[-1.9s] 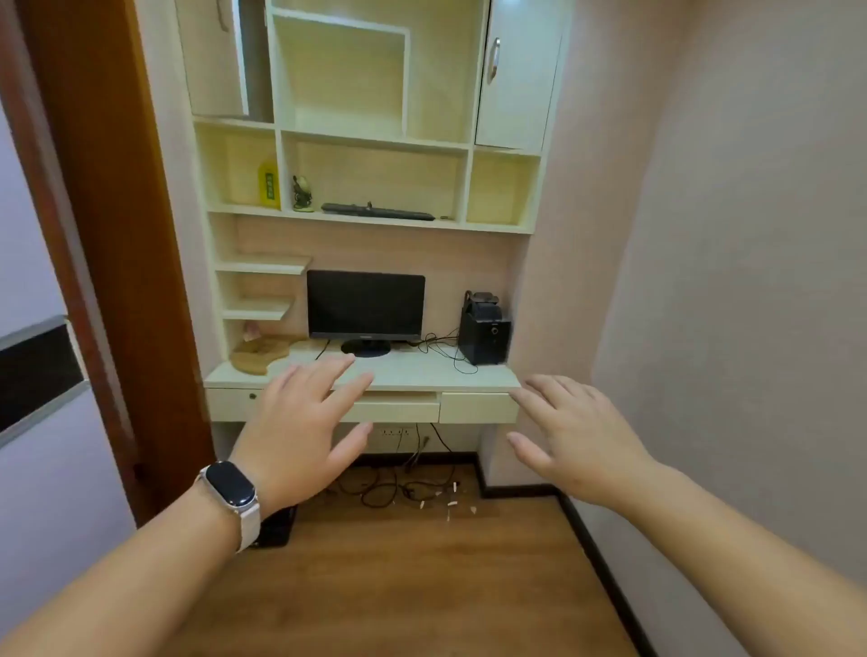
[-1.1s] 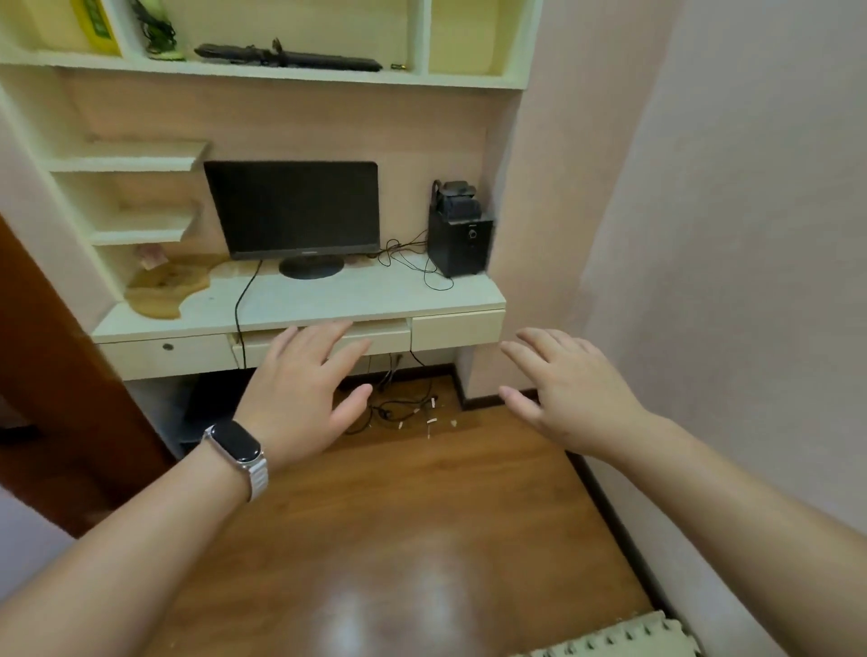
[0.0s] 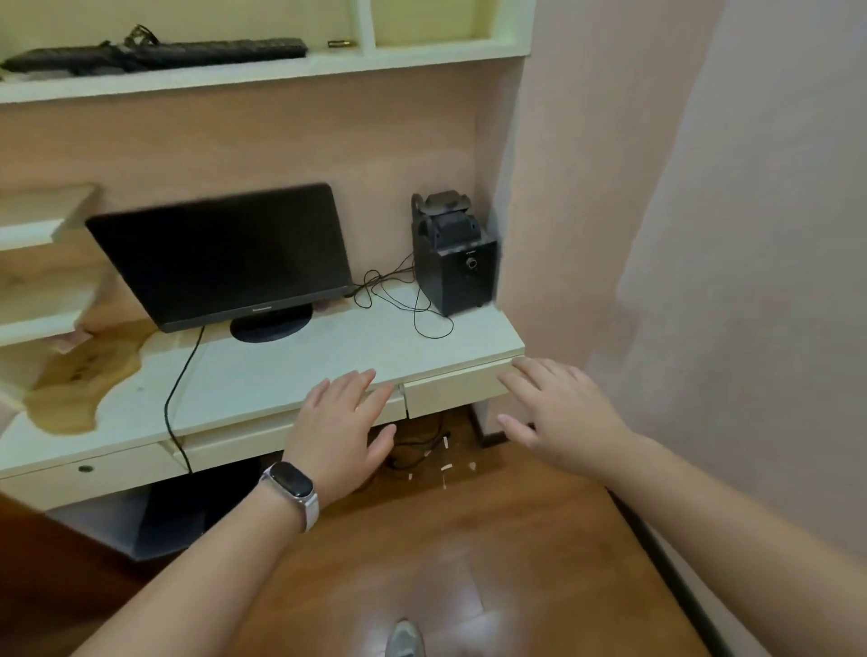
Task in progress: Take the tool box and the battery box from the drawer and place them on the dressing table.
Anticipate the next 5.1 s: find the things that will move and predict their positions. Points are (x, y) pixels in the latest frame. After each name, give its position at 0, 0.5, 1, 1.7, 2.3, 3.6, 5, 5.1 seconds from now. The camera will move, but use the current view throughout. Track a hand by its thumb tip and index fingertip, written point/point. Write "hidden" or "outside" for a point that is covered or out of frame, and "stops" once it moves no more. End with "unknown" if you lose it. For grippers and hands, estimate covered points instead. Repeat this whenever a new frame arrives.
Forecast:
cream wooden drawer: (457, 389) (457, 389) (457, 389) (457, 389) (468, 386) (480, 424) (484, 452) (484, 452)
light blue battery box: hidden hidden hidden hidden hidden (483, 373) (474, 388) (474, 386)
left hand: (391, 429)/(386, 395) (379, 377)/(381, 363) (407, 382)/(407, 372) (423, 379)/(406, 384) (421, 373)/(407, 390) (432, 432)/(426, 441) (462, 411)/(445, 416) (461, 405)/(451, 410)
right hand: (506, 420)/(514, 392) (440, 381)/(454, 367) (475, 359)/(483, 347) (514, 343)/(529, 342) (508, 347)/(516, 357) (540, 402)/(550, 404) (477, 404)/(479, 376) (477, 405)/(480, 374)

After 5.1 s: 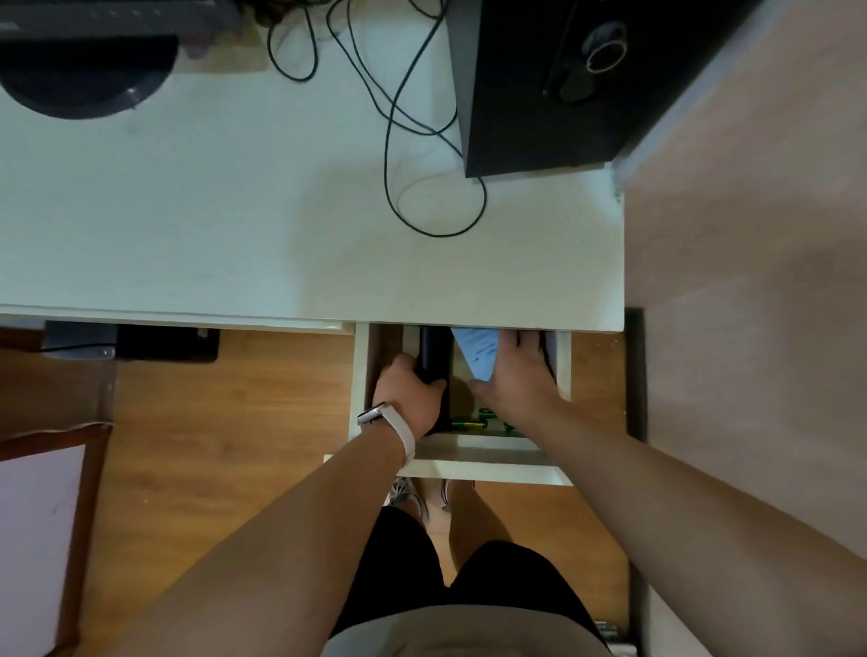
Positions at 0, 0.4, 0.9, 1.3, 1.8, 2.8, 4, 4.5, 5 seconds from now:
black tool box case: (433, 368) (437, 406) (451, 399) (357, 335) (411, 468) hidden outside outside outside
light blue battery box: (477, 351) (491, 389) (539, 394) (472, 381) (553, 642) outside outside outside outside
left hand: (439, 377)/(421, 370) (440, 403)/(432, 394) (450, 393)/(448, 390) (347, 329)/(351, 331) (401, 471)/(408, 464) unknown
right hand: (469, 385)/(504, 316) (498, 409)/(512, 393) (537, 427)/(559, 420) (452, 433)/(476, 424) outside unknown

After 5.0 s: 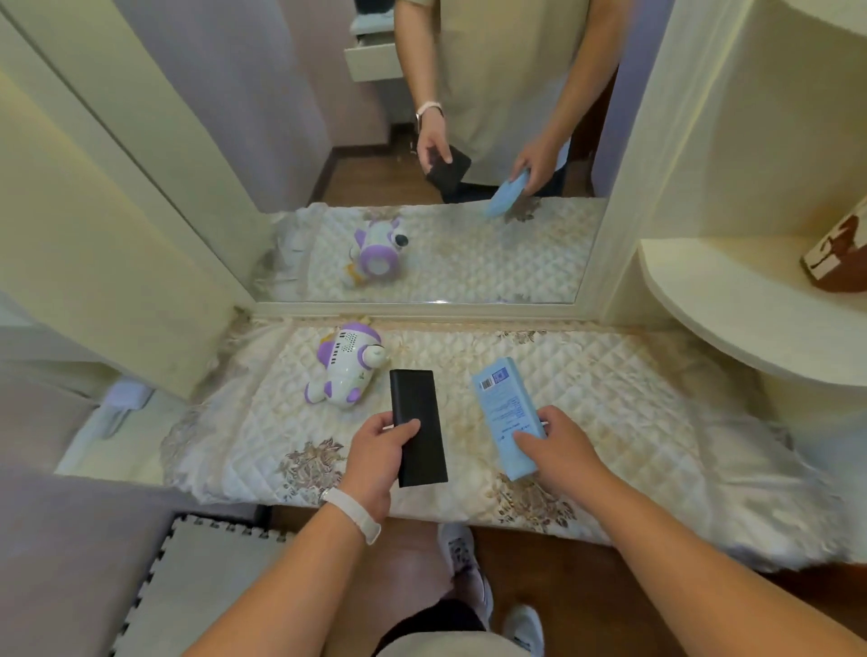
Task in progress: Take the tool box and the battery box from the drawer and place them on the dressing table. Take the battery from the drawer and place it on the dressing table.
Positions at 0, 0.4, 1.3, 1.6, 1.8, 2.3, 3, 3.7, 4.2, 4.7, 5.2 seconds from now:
black tool box case: (419, 427) (443, 390) (445, 378) (443, 381) (443, 381) (443, 381) hidden hidden hidden hidden hidden
light blue battery box: (509, 417) (513, 398) (500, 390) (492, 381) (491, 368) (491, 368) hidden hidden hidden hidden hidden
left hand: (416, 423)/(414, 420) (440, 381)/(438, 381) (438, 384)/(434, 371) (445, 405)/(436, 385) (426, 451)/(414, 434) (300, 646)/(277, 617) outside unknown
right hand: (517, 431)/(525, 423) (510, 393)/(520, 389) (501, 374)/(516, 372) (499, 379)/(499, 357) (472, 401)/(462, 375) (321, 580)/(310, 541) outside unknown

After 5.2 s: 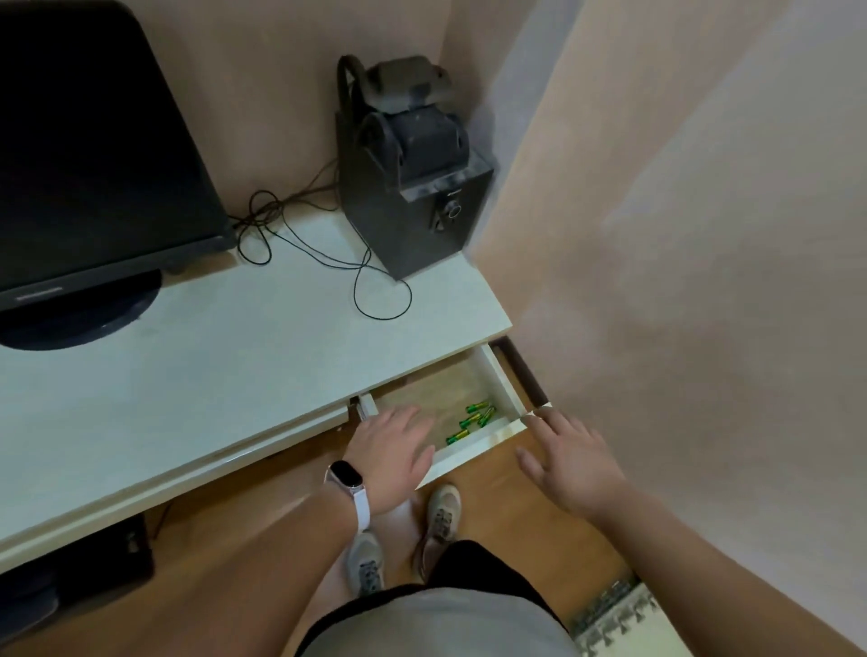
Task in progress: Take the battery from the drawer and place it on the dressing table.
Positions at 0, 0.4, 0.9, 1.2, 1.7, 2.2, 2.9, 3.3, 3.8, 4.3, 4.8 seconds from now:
bunch of green batteries: (462, 431) (462, 431) (473, 416) (468, 422) (454, 437) (445, 442) (443, 425) (430, 429) (431, 431) (430, 401) (436, 384)
left hand: (429, 449)/(430, 424) (466, 432)/(460, 418) (482, 417)/(477, 410) (476, 419)/(470, 420) (452, 436)/(449, 435) (446, 440)/(446, 438) (448, 428)/(452, 424) (433, 433)/(439, 427) (433, 437)/(441, 429) (435, 408)/(442, 400) (442, 390)/(448, 392)
right hand: (518, 446)/(522, 412) (512, 421)/(511, 398) (509, 408)/(506, 388) (508, 413)/(508, 394) (508, 409)/(508, 392) (508, 410)/(508, 391) (462, 423)/(462, 409) (458, 424)/(469, 402) (493, 424)/(494, 429) (468, 417)/(458, 413) (475, 404)/(471, 389)

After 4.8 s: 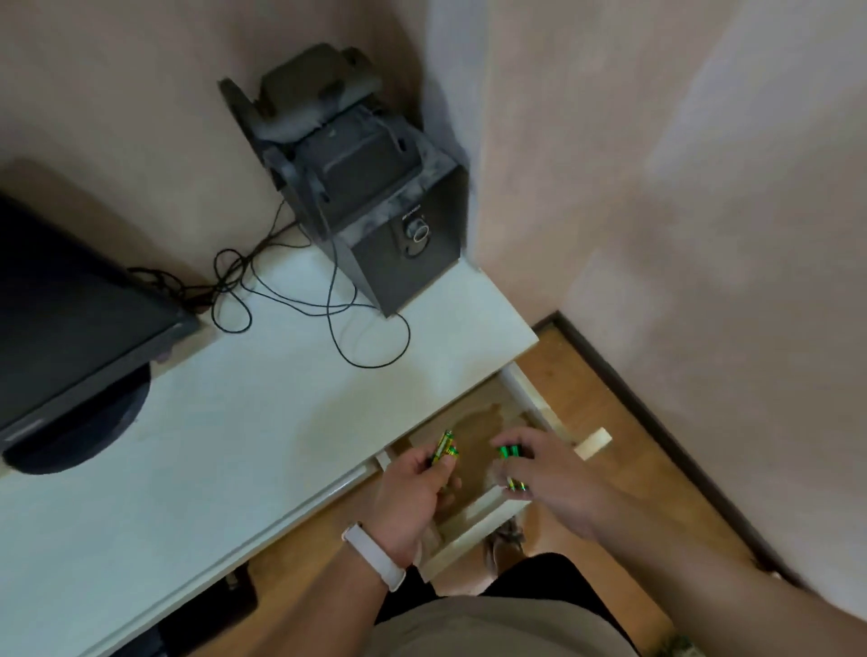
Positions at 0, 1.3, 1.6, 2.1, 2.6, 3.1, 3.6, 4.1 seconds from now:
bunch of green batteries: (444, 448) outside hidden hidden hidden hidden hidden hidden
bunch of green batteries: (513, 467) outside hidden hidden hidden hidden hidden hidden
left hand: (450, 458)/(459, 457) outside unknown
right hand: (495, 467)/(489, 447) outside unknown

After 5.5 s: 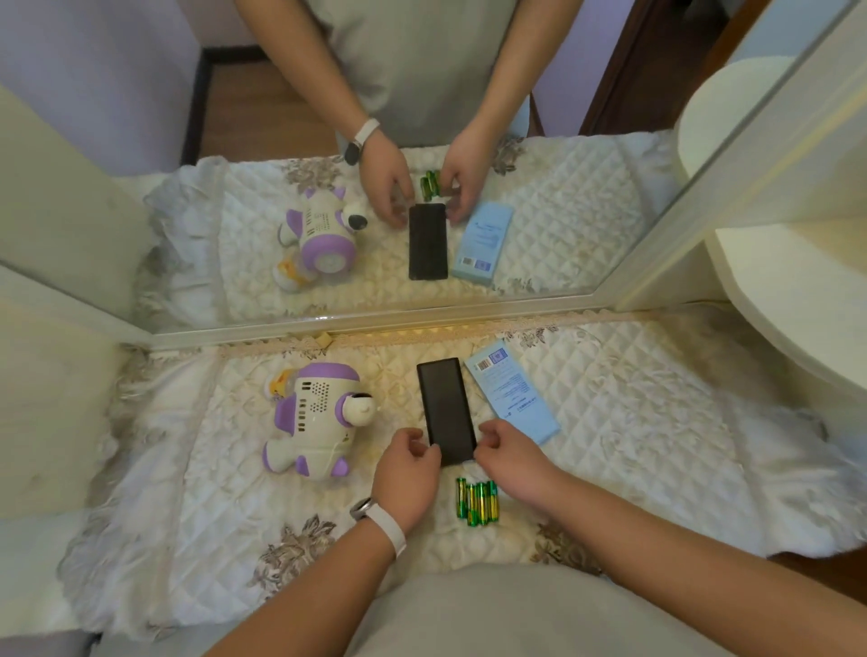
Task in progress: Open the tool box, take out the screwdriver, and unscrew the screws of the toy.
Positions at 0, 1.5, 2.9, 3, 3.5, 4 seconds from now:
black tool box case: (447, 410) (433, 394) (442, 395) (441, 395) (478, 415) (406, 356)
black screwdriver bit tray: hidden (371, 306) (346, 295) (344, 298) (325, 332) (332, 372)
left hand: (433, 445)/(424, 434) (405, 366)/(400, 339) (362, 314)/(385, 308) (360, 315)/(384, 310) (310, 313)/(332, 313) (318, 351)/(338, 352)
right hand: (475, 449)/(478, 425) (433, 406)/(411, 371) (449, 387)/(458, 401) (448, 387)/(459, 401) (482, 409)/(500, 423) (413, 365)/(411, 364)

